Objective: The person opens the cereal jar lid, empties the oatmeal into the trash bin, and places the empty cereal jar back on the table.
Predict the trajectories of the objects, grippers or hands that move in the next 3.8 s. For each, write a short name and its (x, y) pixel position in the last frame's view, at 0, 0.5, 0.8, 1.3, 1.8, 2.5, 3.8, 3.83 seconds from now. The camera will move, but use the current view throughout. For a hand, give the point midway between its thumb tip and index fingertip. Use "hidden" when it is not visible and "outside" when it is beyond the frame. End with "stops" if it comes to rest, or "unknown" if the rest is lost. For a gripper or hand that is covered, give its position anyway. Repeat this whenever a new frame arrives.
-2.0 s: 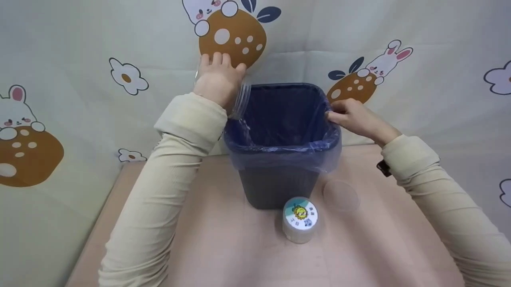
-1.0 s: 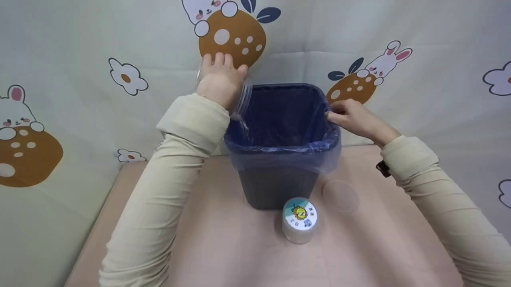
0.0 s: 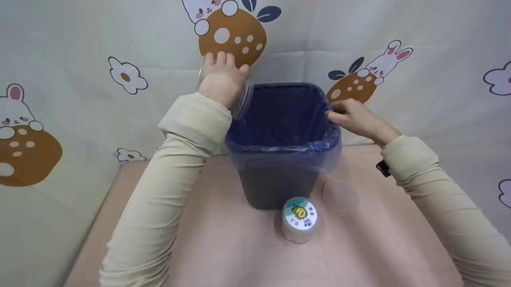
left hand: (231, 86) (231, 87) (232, 84) (233, 86) (234, 80) (236, 78) stops

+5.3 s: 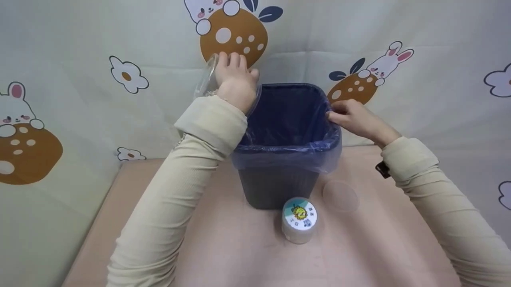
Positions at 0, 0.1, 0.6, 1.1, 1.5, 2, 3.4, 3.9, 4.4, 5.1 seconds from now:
large clear plastic jar: (228, 88) (228, 88) (230, 87) (232, 86) (233, 85) (239, 82) (248, 70) (243, 82) (247, 77) (209, 61)
left hand: (244, 82) (245, 82) (246, 84) (252, 83) (253, 87) (257, 88) (256, 64) (256, 73) (258, 76) (208, 68)

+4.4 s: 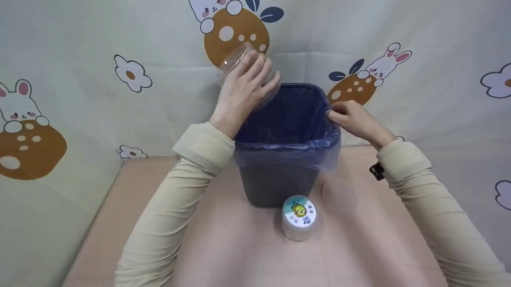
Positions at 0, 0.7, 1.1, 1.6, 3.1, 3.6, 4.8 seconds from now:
large clear plastic jar: (249, 75) (212, 59) (186, 93) (198, 142) (211, 178) stops
left hand: (260, 74) (211, 65) (183, 98) (193, 144) (205, 172) (219, 185) (285, 224)
right hand: (326, 118) (323, 117) (323, 117) (325, 117) (324, 115) (336, 119) (325, 198)

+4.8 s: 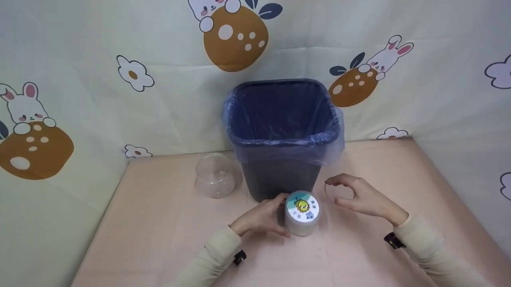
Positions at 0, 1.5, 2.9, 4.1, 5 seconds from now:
small clear oatmeal jar: (301, 219) (286, 214) (271, 204) (252, 209) (236, 215)
round lid with cartoon label: (303, 206) (301, 211) (286, 202) (321, 219) (324, 217)
left hand: (289, 219) (291, 216) (275, 206) (248, 213) (232, 218)
right hand: (328, 193) (291, 213) (281, 199) (313, 229) (330, 196)

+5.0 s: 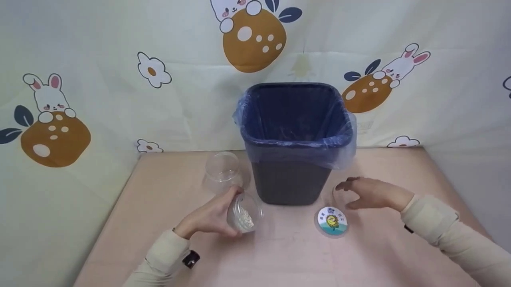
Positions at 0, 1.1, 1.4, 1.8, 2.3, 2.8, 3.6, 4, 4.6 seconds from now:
small clear oatmeal jar: (245, 214) (242, 223) (242, 224) (240, 217) (219, 173) (215, 116) (233, 89) stops
left hand: (240, 216) (236, 227) (236, 228) (235, 219) (214, 176) (213, 123) (230, 94) (234, 94) (238, 93)
right hand: (338, 201) (336, 104) (334, 106) stops

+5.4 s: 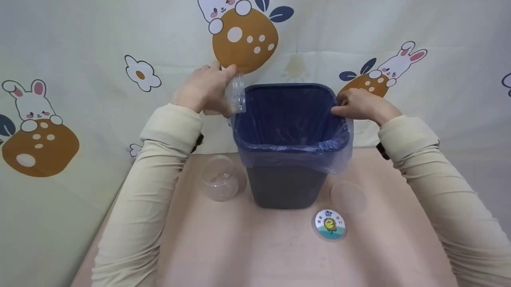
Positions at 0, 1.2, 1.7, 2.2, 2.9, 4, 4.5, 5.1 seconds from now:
small clear oatmeal jar: (226, 92) (231, 93) (231, 93) (231, 93) (230, 94) (234, 94) stops

